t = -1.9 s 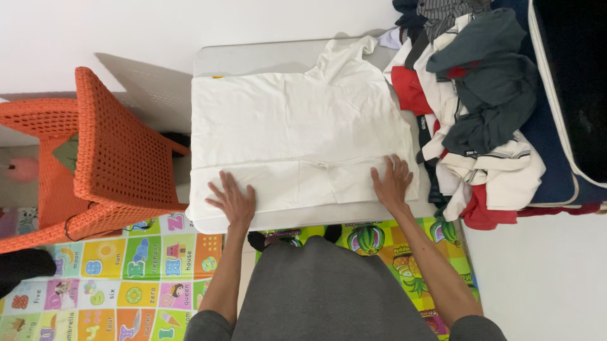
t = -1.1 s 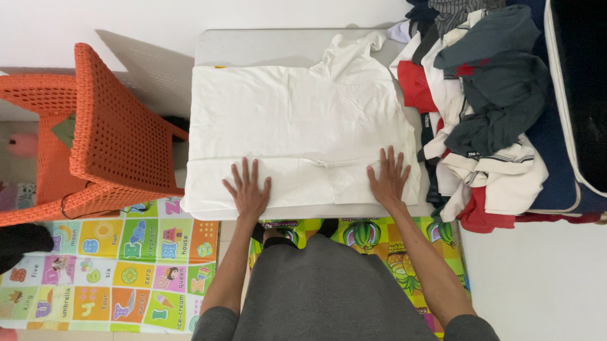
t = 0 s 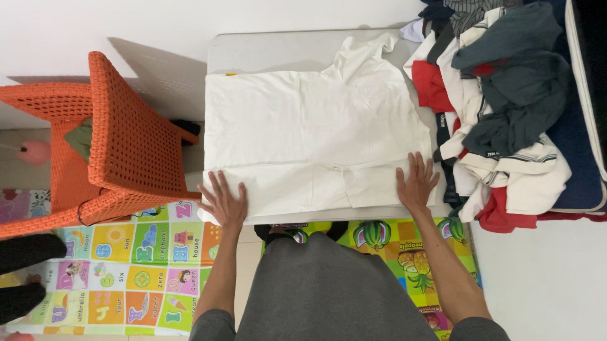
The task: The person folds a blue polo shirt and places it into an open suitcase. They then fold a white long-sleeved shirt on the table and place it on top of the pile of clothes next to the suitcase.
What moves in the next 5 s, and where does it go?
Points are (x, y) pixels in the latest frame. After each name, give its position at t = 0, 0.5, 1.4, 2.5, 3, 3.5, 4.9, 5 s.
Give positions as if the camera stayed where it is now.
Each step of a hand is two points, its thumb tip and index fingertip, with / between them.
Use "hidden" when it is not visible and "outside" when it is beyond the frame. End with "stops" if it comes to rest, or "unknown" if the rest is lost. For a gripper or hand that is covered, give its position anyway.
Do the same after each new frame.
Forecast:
white shirt: (316, 142) (314, 143) (312, 147) (313, 142) (314, 143) (313, 155) (312, 171) (312, 172)
left hand: (241, 187)/(219, 173) (241, 185)/(220, 168) (252, 178)/(240, 164) (243, 118)/(231, 77) (232, 102)/(222, 88) (200, 123)/(194, 120) (196, 148)/(194, 143) (192, 155)/(193, 151)
right hand: (398, 171)/(412, 155) (397, 177)/(411, 163) (381, 149)/(387, 142) (376, 81)/(386, 62) (395, 62)/(397, 67) (416, 87)/(413, 90) (415, 164)/(408, 159) (420, 172)/(414, 169)

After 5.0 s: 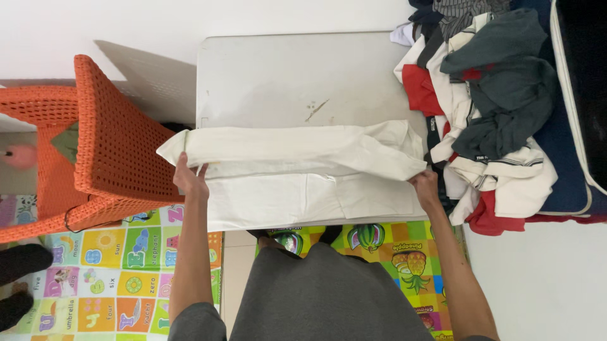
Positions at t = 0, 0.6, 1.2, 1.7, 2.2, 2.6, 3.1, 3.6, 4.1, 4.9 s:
left hand: (184, 156)/(185, 153) (202, 173)/(196, 167) (196, 169)/(192, 164) (199, 174)/(194, 167) (281, 181)/(275, 160) (282, 180)/(279, 164) (274, 181)/(272, 172) (256, 171)/(249, 164) (196, 148)/(190, 140) (180, 145)/(181, 155)
right hand: (412, 172)/(406, 169) (401, 164)/(405, 150) (405, 127)/(412, 120) (397, 141)/(401, 127) (393, 151)/(394, 138) (392, 160)/(395, 146) (399, 154)/(400, 142) (365, 149)/(365, 139) stops

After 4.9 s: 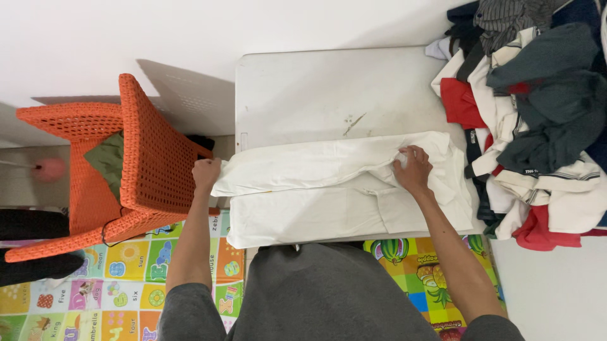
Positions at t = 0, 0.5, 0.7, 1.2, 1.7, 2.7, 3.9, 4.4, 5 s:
white shirt: (346, 188) (346, 186) (349, 186) (355, 191) (364, 188) (357, 189) stops
left hand: (216, 156)/(215, 166) (219, 171)/(206, 173) (228, 182)/(208, 179) (330, 191)/(322, 173) (334, 189)/(329, 171) (342, 196)/(338, 179) (333, 180)/(322, 155) (338, 183)/(324, 148) (339, 182)/(323, 146)
right hand: (396, 164)/(401, 151) (427, 157)/(428, 150) (429, 160)/(436, 154) (410, 180)/(412, 176) (448, 169)/(446, 169) (441, 168)/(442, 157) (442, 145)/(447, 132) (374, 163)/(377, 144) (383, 168)/(391, 147)

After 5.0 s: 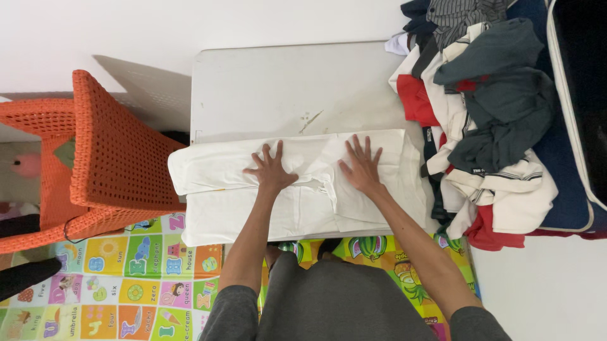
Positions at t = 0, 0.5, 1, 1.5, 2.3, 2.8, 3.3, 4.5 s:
left hand: (295, 178)/(278, 142) (290, 174)/(280, 151) (241, 171)/(223, 147) (222, 157)/(194, 139) (270, 176)/(251, 150) (286, 164)/(274, 137) (293, 157)/(271, 134) (315, 199)/(306, 175)
right hand: (340, 164)/(348, 141) (345, 168)/(354, 144) (348, 160)/(358, 142) (349, 160)/(358, 141) (370, 163)/(387, 143) (368, 157)/(381, 142) (343, 157)/(350, 138) (368, 189)/(379, 168)

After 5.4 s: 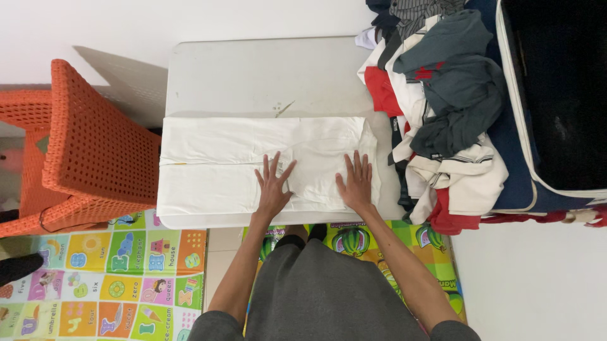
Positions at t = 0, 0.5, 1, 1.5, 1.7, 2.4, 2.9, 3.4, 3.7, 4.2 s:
left hand: (290, 193)/(294, 165) (298, 158)/(290, 159) (302, 148)/(299, 147) (300, 144)/(292, 150) (300, 139)/(289, 152) (294, 136)/(284, 142) (286, 150)/(292, 134) (281, 150)/(293, 135) stops
right hand: (337, 176)/(347, 156) (324, 196)/(330, 167) (310, 178)/(324, 167) (330, 162)/(333, 154) (341, 143)/(339, 144) (352, 145)/(351, 136) (349, 156)/(350, 130) (353, 155)/(350, 129) (356, 151)/(354, 122) (353, 153)/(351, 128)

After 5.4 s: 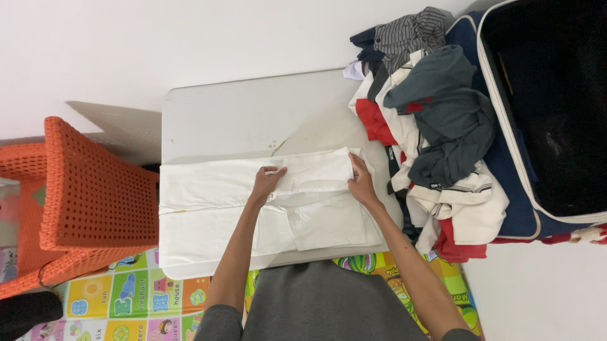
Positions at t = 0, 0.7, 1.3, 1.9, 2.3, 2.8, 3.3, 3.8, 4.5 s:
left hand: (285, 173)/(276, 170) (284, 191)/(284, 168) (302, 209)/(297, 187) (302, 210)/(296, 189) (297, 206)/(295, 195) (297, 207)/(285, 187) (296, 206)/(285, 187) (297, 206)/(286, 187) (262, 222)/(252, 203)
right hand: (353, 182)/(349, 152) (349, 183)/(347, 157) (334, 215)/(331, 200) (305, 203)/(304, 186) (334, 207)/(338, 185) (334, 209)/(338, 187) (327, 207)/(336, 181) (341, 207)/(346, 180) (359, 205)/(365, 178)

